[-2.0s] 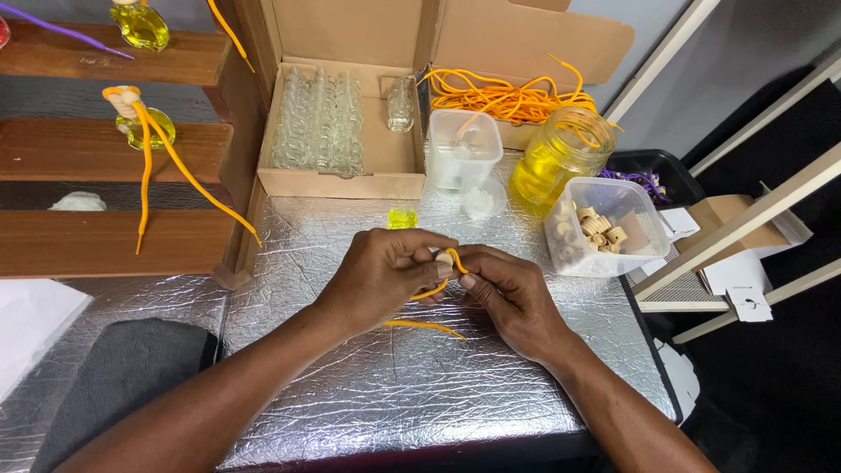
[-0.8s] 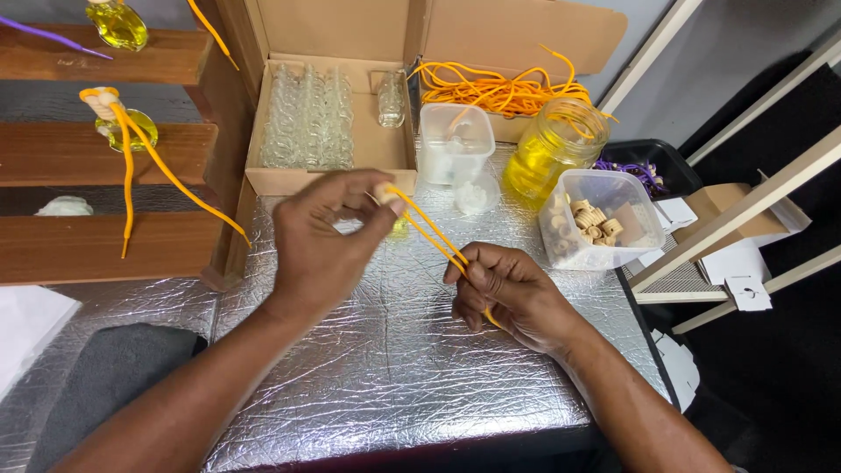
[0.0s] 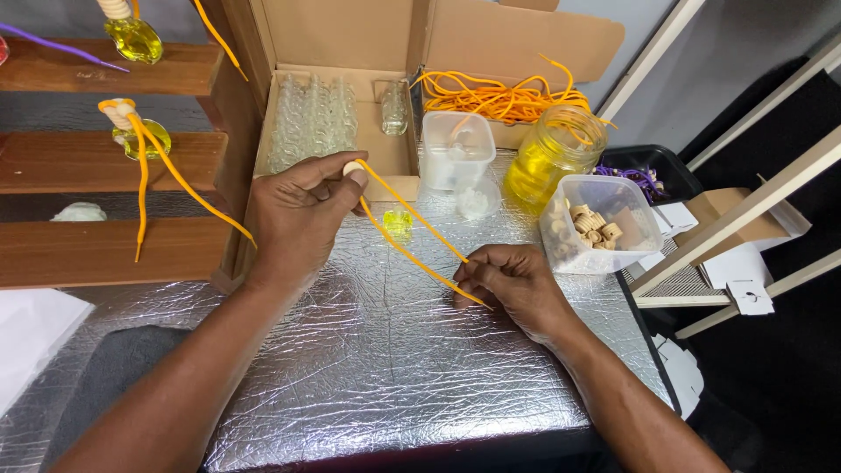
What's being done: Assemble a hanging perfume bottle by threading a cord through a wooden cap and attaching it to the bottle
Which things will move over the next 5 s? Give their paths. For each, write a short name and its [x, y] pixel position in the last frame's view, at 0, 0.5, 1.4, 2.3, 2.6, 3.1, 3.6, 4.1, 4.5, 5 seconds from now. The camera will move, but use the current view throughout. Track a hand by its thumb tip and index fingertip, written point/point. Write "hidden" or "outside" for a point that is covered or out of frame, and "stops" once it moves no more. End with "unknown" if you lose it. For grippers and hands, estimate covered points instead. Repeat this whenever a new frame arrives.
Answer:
orange cord: [407, 230] [395, 203] [429, 246] [393, 212] [404, 227] [392, 293] [396, 294] [382, 284] [416, 303] [324, 297]
ribbed wooden cap: [355, 171] [343, 179] [410, 215] [313, 159] [307, 182] [301, 248] [295, 315] stops
left hand: [363, 175]/[360, 154] [342, 176]/[354, 176] [415, 227]/[417, 199] [326, 165]/[319, 140] [322, 192]/[335, 177] [340, 281]/[344, 274] [437, 296]/[449, 294] [428, 278]/[439, 280] [437, 280]/[449, 283] [440, 287]/[451, 294]
right hand: [463, 266]/[454, 277] [483, 265]/[476, 274] [456, 278]/[442, 270] [473, 267]/[471, 276] [487, 262]/[484, 273] [465, 285]/[463, 296] [457, 287]/[461, 296] [466, 268]/[459, 263] [460, 268]/[456, 274] [457, 273]/[450, 279]

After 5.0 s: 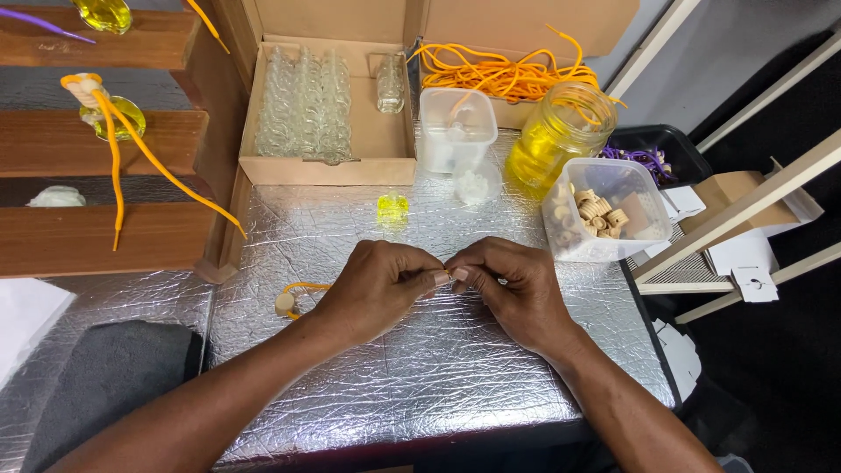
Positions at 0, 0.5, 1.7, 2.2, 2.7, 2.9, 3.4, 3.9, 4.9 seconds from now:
orange cord: [315, 286] [416, 257] [440, 301] [438, 289] [436, 292] [436, 293] [435, 299] stops
left hand: [437, 276]/[449, 283] [335, 290]/[303, 310] [449, 281]/[461, 277] [446, 262]/[457, 263] [441, 265]/[455, 265] [441, 266]/[457, 264] [449, 271]/[455, 277] [439, 275]/[454, 274] [440, 273]/[453, 272]
right hand: [455, 262]/[447, 268] [528, 219]/[520, 231] [467, 258]/[467, 265] [481, 233]/[473, 244] [461, 246]/[459, 251] [465, 247]/[463, 253] [619, 183]/[617, 183] [585, 218]/[583, 213] [567, 245]/[561, 240]

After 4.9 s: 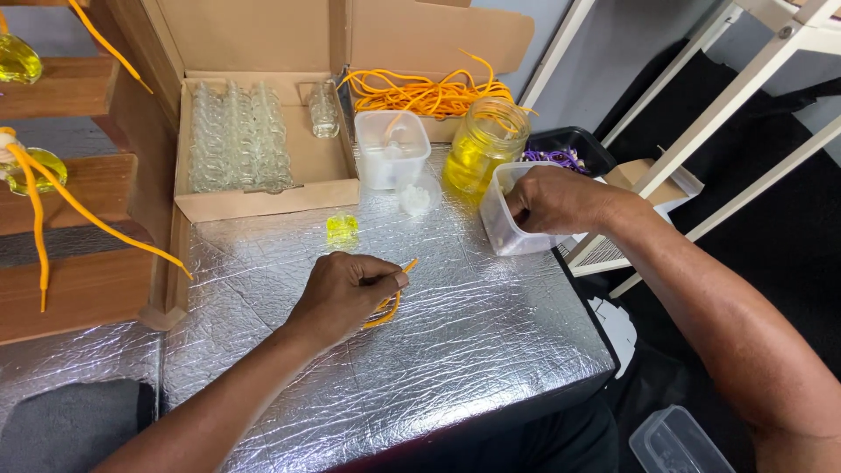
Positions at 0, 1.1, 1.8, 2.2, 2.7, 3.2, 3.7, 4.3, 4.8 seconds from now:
small round wooden bead: hidden [413, 241] [413, 249] [411, 251] [410, 251] [409, 251] [408, 253] [404, 260] [404, 267]
right hand: [506, 239]/[501, 235] [416, 244]/[413, 236] [413, 251]/[404, 248] [413, 254]/[405, 249] [411, 256]/[405, 253] [409, 254]/[402, 254] [409, 255]/[400, 250] [407, 261]/[398, 254] [410, 261]/[404, 262]

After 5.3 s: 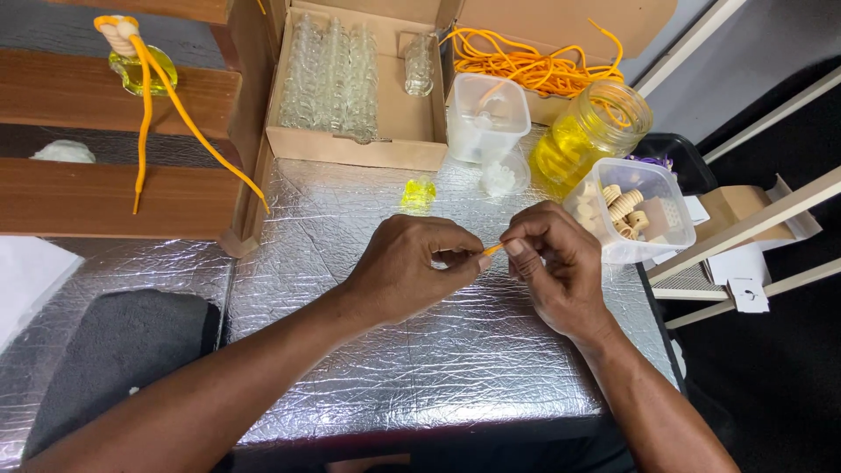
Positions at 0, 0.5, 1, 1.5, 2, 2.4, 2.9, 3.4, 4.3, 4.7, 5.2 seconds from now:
orange cord: [491, 250] [560, 229] [518, 230] [462, 219] [457, 219] [488, 223] [486, 230] [446, 221] [499, 210] [513, 266] [490, 231]
ribbed wooden cap: hidden [425, 275] [426, 245] [433, 234] [433, 229] [432, 225] [432, 219] [424, 222] [463, 203] [443, 180] [441, 183]
small round wooden bead: [464, 256] [447, 262] [440, 230] [444, 224] [447, 218] [444, 211] [445, 218] [453, 222] [479, 201] hidden hidden
left hand: [478, 258]/[485, 255] [449, 268]/[445, 283] [441, 237]/[451, 244] [446, 223]/[454, 227] [438, 211]/[440, 200] [431, 207]/[443, 200] [445, 229]/[461, 213] [439, 232]/[448, 222] [423, 183]/[400, 175] [420, 209]/[408, 176] [420, 209]/[426, 192]
right hand: [513, 236]/[506, 241] [705, 196]/[696, 206] [633, 208]/[639, 198] [455, 228]/[446, 212] [454, 220]/[445, 228] [458, 217]/[449, 220] [455, 220]/[446, 227] [460, 221]/[460, 238] [460, 213]/[458, 192] [452, 190]/[440, 169] [446, 194]/[438, 171]

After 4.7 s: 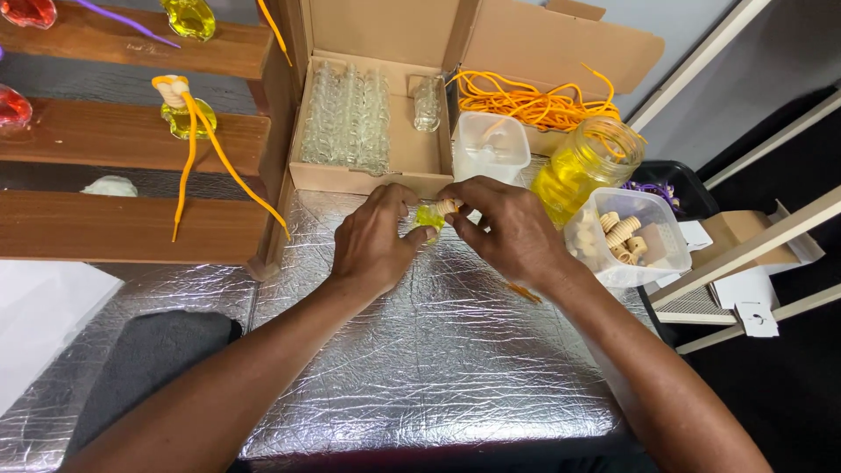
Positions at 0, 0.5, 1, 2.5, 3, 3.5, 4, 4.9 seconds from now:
orange cord: [515, 286] [493, 253] [513, 274] [531, 311] [544, 323] [523, 301] [522, 298] [505, 261]
ribbed wooden cap: [448, 206] [446, 209] [474, 211] [457, 244] [460, 245] [466, 246] stops
small glass bottle of yellow perfume: [428, 218] [428, 222] [439, 235] [443, 253] [443, 256] [453, 268] [453, 272] [447, 253]
left hand: [427, 233]/[416, 202] [427, 233]/[433, 218] [437, 238]/[445, 220] [440, 254]/[448, 243] [441, 254]/[447, 244] [453, 254]/[461, 265] [455, 263]/[461, 273] [450, 260]/[456, 249]
right hand: [457, 216]/[445, 197] [451, 220]/[443, 198] [476, 219]/[468, 198] [461, 244]/[446, 237] [461, 245]/[453, 241] [472, 244]/[452, 239] [471, 249]/[459, 243] [459, 257]/[459, 239]

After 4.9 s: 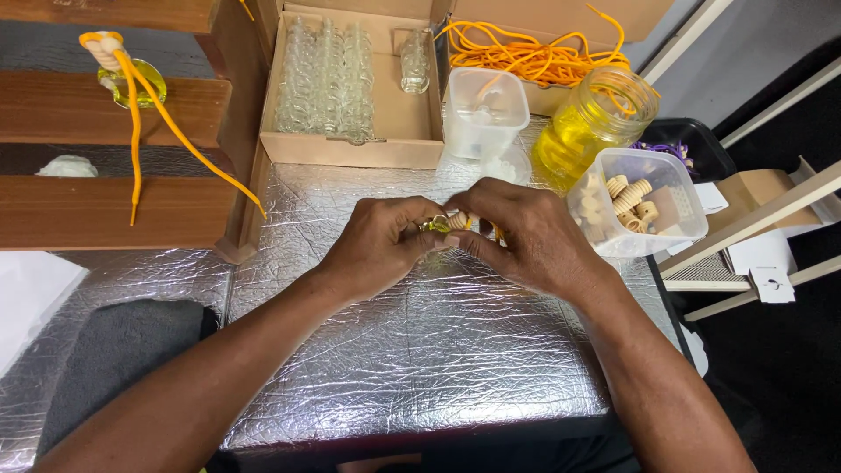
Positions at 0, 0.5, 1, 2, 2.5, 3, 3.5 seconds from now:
orange cord: [499, 234] [462, 219] [464, 236] [480, 195] [406, 245] [429, 265] [431, 304]
ribbed wooden cap: [457, 221] [455, 224] [455, 235] [431, 192] [397, 162] [431, 190] [458, 230]
small glass bottle of yellow perfume: [435, 227] [434, 228] [435, 241] [415, 208] [391, 184] [418, 207] [434, 239]
small round wooden bead: hidden hidden hidden [445, 185] [402, 173] [436, 206] hidden
left hand: [440, 235]/[446, 222] [439, 232]/[445, 211] [454, 255]/[453, 251] [442, 213]/[439, 202] [413, 182]/[420, 179] [438, 213]/[444, 199] [444, 237]/[453, 245]
right hand: [448, 231]/[449, 211] [450, 222]/[458, 224] [445, 242]/[470, 236] [462, 194]/[464, 210] [409, 273]/[410, 275] [466, 202]/[462, 173] [433, 226]/[470, 237]

